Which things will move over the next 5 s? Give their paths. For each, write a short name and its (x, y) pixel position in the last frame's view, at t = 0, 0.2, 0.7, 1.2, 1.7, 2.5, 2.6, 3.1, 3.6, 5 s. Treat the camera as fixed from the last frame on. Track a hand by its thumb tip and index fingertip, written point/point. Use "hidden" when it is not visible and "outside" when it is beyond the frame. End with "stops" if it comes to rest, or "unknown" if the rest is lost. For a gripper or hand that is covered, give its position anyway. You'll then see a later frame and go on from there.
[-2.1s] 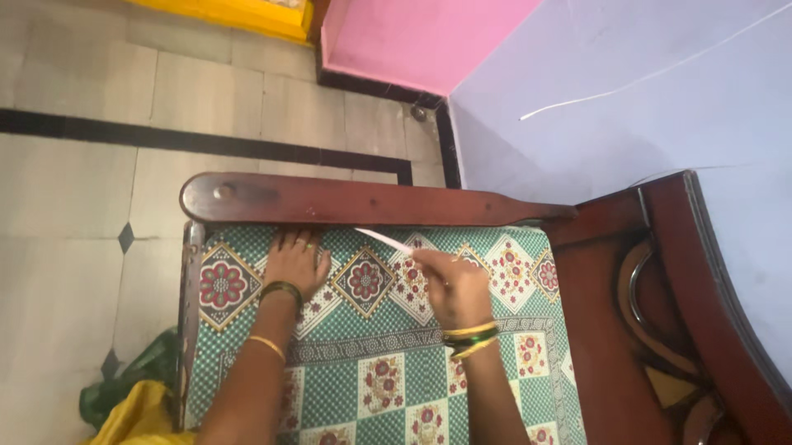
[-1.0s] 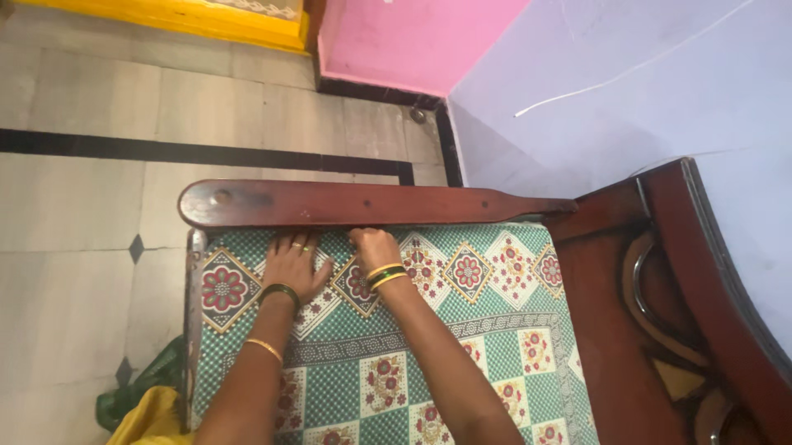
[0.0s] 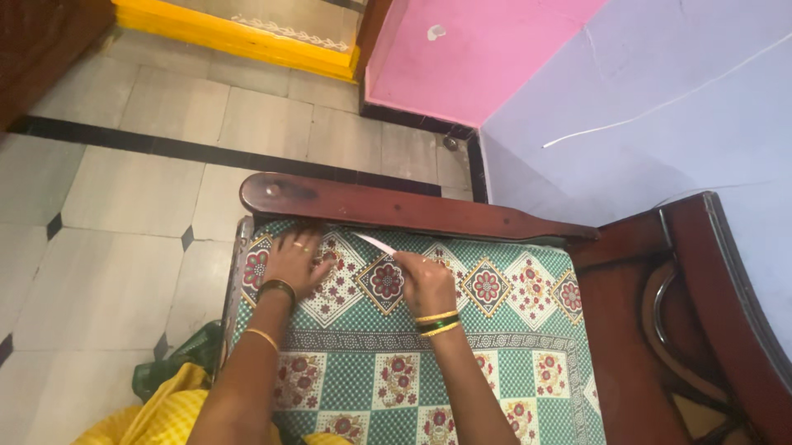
pink plastic comb: (381, 246) (366, 242) (351, 231) (332, 233) (379, 242) (364, 234) (363, 237) (436, 247) (431, 242) (382, 242)
right hand: (406, 264)/(398, 253) (387, 259)/(377, 247) (370, 248)/(358, 234) (348, 245)/(343, 236) (414, 265)/(405, 256) (375, 260)/(367, 246) (381, 248)/(369, 237) (461, 268)/(449, 256) (457, 251)/(443, 241) (410, 267)/(393, 253)

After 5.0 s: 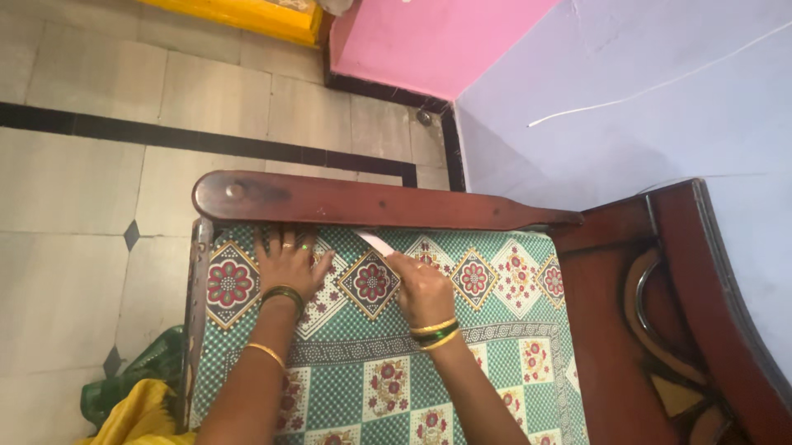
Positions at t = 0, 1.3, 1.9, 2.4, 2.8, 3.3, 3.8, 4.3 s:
pink plastic comb: (377, 244) (389, 237) (322, 248) (311, 232) (307, 242) (333, 245) (310, 236) (298, 244)
left hand: (331, 253)/(311, 224) (356, 260)/(340, 224) (291, 259)/(260, 223) (292, 264)/(277, 226) (304, 263)/(272, 224) (300, 256)/(272, 226) (296, 255)/(263, 222) (290, 249)/(248, 222)
right hand: (409, 270)/(391, 255) (411, 250)/(398, 239) (360, 271)/(341, 258) (334, 251)/(318, 236) (339, 249)/(318, 242) (361, 266)/(349, 256) (334, 256)/(317, 240) (342, 275)/(317, 258)

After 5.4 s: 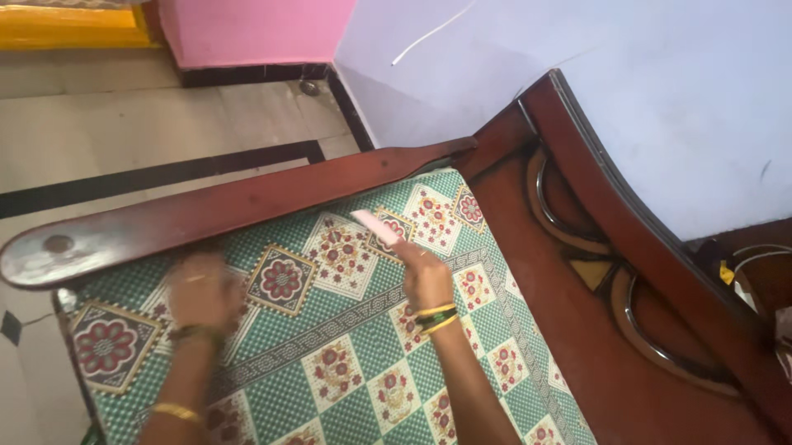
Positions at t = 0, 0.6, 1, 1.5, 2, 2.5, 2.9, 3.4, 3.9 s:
pink plastic comb: (379, 229) (442, 176) (434, 171) (374, 210) (380, 262) (393, 260) (390, 261) (386, 265) (334, 292)
left hand: (242, 277)/(223, 258) (341, 288)/(323, 209) (344, 291)/(322, 211) (343, 293)/(320, 212) (336, 279)/(321, 223) (209, 306)/(211, 277) (241, 305)/(236, 298) (228, 305)/(233, 272) (227, 312)/(228, 280)
right hand: (411, 258)/(395, 246) (467, 186)/(453, 177) (442, 185)/(432, 180) (401, 226)/(386, 216) (354, 311)/(379, 284) (364, 301)/(386, 282) (363, 306)/(384, 284) (386, 303)/(405, 282) (300, 326)/(326, 307)

